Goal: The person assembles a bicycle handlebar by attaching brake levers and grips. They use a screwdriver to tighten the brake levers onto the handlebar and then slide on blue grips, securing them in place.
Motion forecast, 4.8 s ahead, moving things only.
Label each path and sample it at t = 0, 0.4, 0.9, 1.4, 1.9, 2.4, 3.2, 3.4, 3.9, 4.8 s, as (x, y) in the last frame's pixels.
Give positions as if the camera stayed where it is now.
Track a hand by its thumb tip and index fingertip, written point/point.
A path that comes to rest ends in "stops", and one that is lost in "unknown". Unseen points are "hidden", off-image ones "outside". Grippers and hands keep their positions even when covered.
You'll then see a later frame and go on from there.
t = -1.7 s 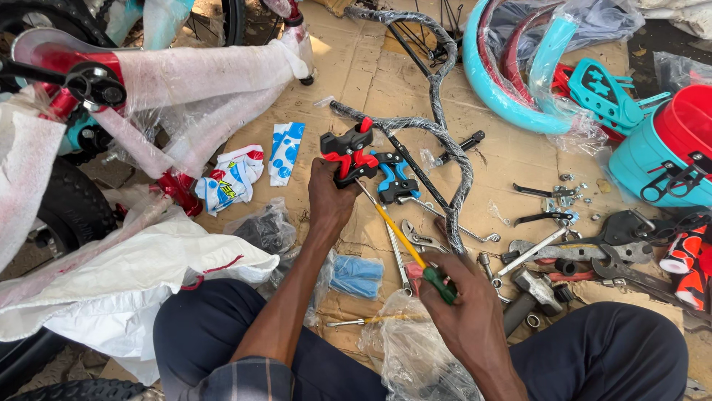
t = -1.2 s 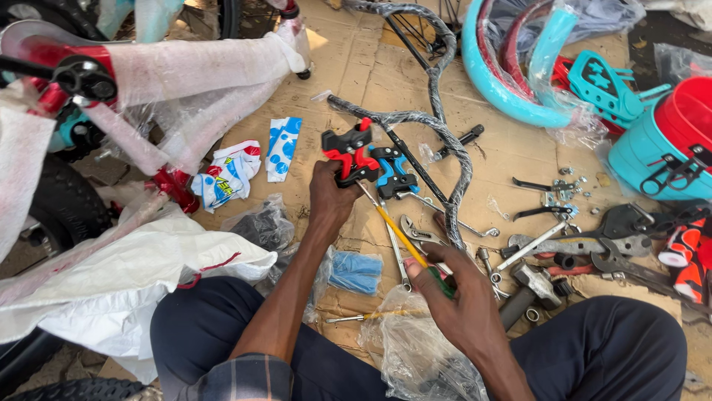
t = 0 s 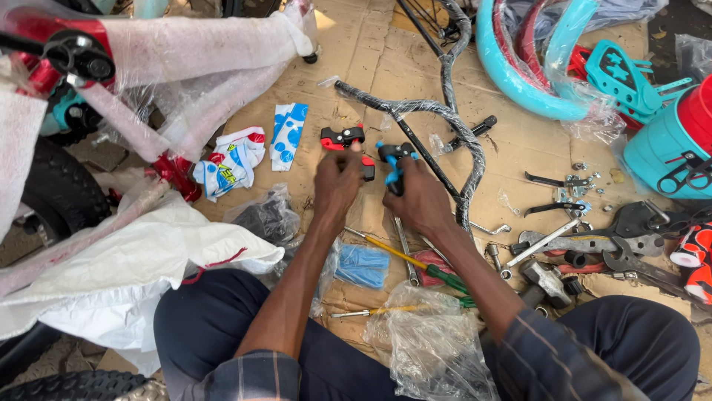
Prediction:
pair of red and black brake levers: (347, 147) (353, 167) stops
blue and black brake lever: (394, 154) (347, 149) (375, 147) (330, 141) (344, 138) (324, 139) (320, 140) (329, 142) (331, 146) (331, 150)
blue and black brake lever: (395, 178) (372, 199) (407, 186) (384, 199) (376, 202) stops
yellow screwdriver with green handle: (412, 261) (412, 261) (412, 261) (412, 261) (400, 264) (436, 207) (402, 220) (404, 223) (409, 222) (417, 219)
left hand: (359, 145)/(360, 163) (369, 148)/(379, 152) (407, 168)/(362, 149) (358, 142)/(358, 149) (360, 147)/(352, 135) (351, 144)/(334, 130) (350, 142)/(328, 126) (354, 150)/(335, 131) (351, 159)/(337, 136) (348, 159)/(333, 139)
right hand: (388, 194)/(399, 165) (354, 223)/(365, 186) (391, 190)/(407, 177) (375, 211)/(393, 195) (421, 274)/(421, 262) (438, 238)/(433, 196) (441, 220)/(416, 211) (429, 238)/(412, 221) (427, 251)/(429, 221) (428, 242)/(425, 212)

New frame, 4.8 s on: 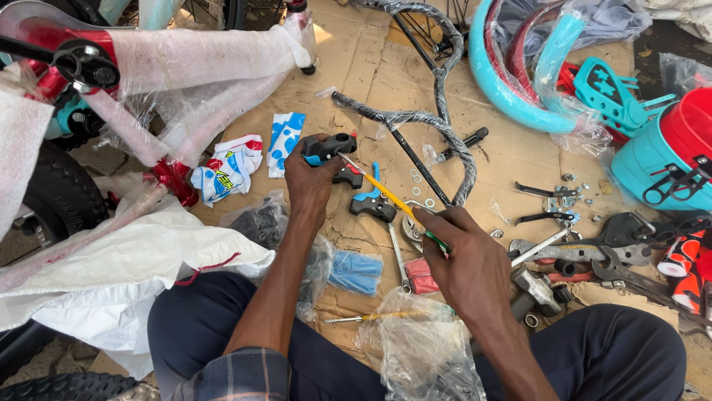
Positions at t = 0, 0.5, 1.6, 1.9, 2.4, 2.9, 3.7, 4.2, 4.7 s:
blue and black brake lever: (327, 149) (329, 146) (295, 169) stops
blue and black brake lever: (373, 203) (373, 203) (377, 164) (337, 141) (334, 144) (333, 150) (333, 151) (333, 150) (339, 153)
yellow screwdriver with green handle: (403, 207) (392, 212) (432, 185) (413, 208) (400, 224) (403, 223) (400, 225) (401, 218) (405, 214)
left hand: (345, 159)/(330, 139) (344, 159)/(329, 137) (378, 179)/(363, 166) (361, 148)/(333, 134) (359, 151)/(333, 138) (354, 157)/(329, 140) (361, 160)/(337, 146) (359, 158)/(335, 146) (364, 166)/(340, 150)
right hand: (422, 239)/(419, 209) (416, 230)/(414, 223) (452, 225)/(455, 200) (434, 239)/(435, 219) (424, 239)/(411, 242) (420, 257)/(420, 227) (426, 248)/(414, 244) (404, 255)/(418, 226) (434, 255)/(424, 222)

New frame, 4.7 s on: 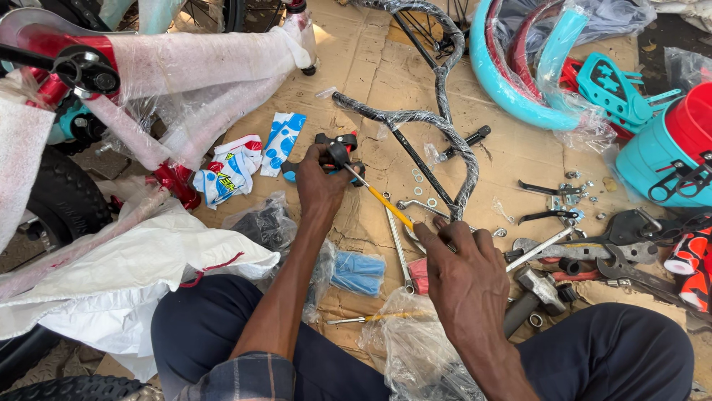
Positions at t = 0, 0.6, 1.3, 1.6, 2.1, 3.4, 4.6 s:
blue and black brake lever: (336, 156) (338, 161) (342, 162) (344, 162) (353, 168) (350, 165) (340, 158)
yellow screwdriver with green handle: (400, 217) (401, 224) (401, 216) (410, 213) (444, 222) (575, 203) (581, 235)
yellow screwdriver with green handle: (397, 315) (397, 315) (397, 315) (397, 315) (397, 315) (397, 315) (494, 227)
left hand: (362, 169)/(337, 153) (356, 172)/(334, 157) (364, 174)/(348, 160) (365, 173)/(350, 162) (370, 178)/(357, 166) (367, 173)/(349, 162) (359, 162)/(335, 150)
right hand: (432, 257)/(421, 225) (430, 264)/(424, 232) (437, 262)/(415, 228) (446, 254)/(432, 220) (461, 262)/(465, 233) (599, 238)/(595, 231) (520, 270)/(525, 244)

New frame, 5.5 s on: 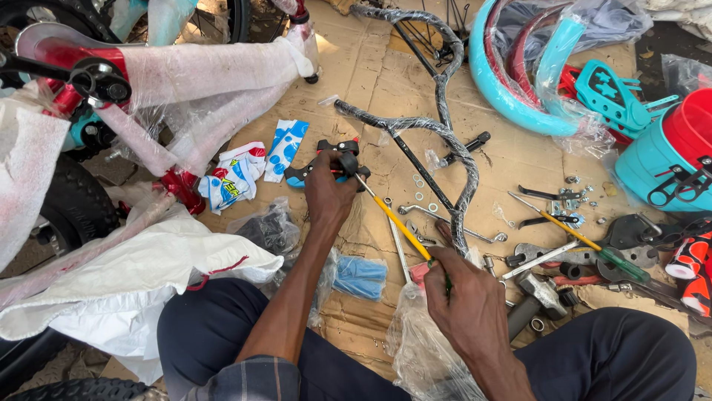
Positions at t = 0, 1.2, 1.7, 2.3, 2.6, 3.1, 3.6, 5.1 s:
yellow screwdriver with green handle: (409, 237) (501, 243) stops
clear plastic bag: (428, 345) (412, 310) (299, 243) (102, 284) hidden hidden hidden hidden
white woven sack: (136, 283) (136, 283) (124, 272) (157, 256) (177, 254) (224, 249) (182, 252) (182, 252)
black plastic-wrapped handlebar: (458, 149) (458, 149) (458, 149) (458, 149) (458, 149) (458, 149) (490, 131) (362, 138)
left hand: (365, 175)/(340, 160) (172, 270)/(90, 251) (91, 265)/(51, 285) (163, 292)/(118, 281) unknown
right hand: (434, 267)/(432, 250) (405, 314)/(401, 271) (309, 245)/(304, 220) (151, 302)/(124, 272) (140, 282)/(133, 271) (300, 263)/(283, 237) (498, 196)/(504, 195) (515, 89)/(504, 73)

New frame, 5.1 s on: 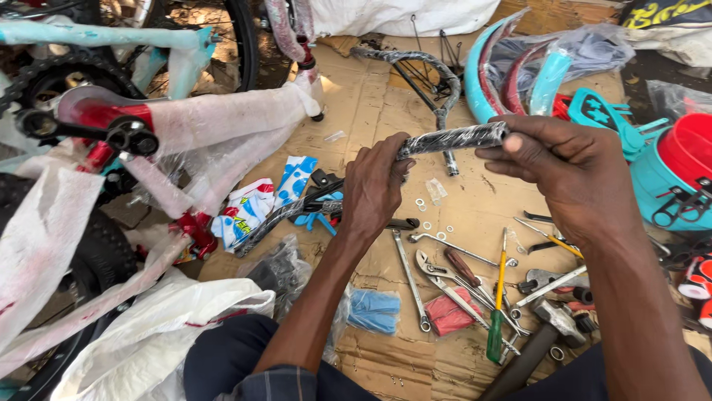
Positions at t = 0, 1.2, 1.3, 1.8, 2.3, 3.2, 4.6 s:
right hand: (509, 138)/(497, 122) (495, 198)/(493, 184) (503, 166)/(507, 142) (496, 143)/(503, 139) (500, 134)/(510, 131) (503, 137)/(504, 128) (470, 168)/(467, 163)

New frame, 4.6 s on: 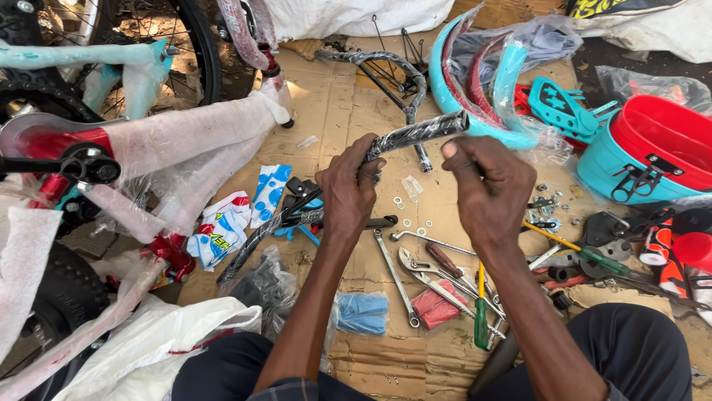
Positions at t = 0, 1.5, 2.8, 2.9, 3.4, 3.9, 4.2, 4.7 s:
right hand: (437, 168)/(434, 164) (460, 106)/(457, 97) (384, 208)/(382, 207) (396, 206)/(393, 196) (441, 151)/(439, 151) (402, 200)/(398, 196) (452, 153)/(448, 157) (457, 148)/(450, 147)

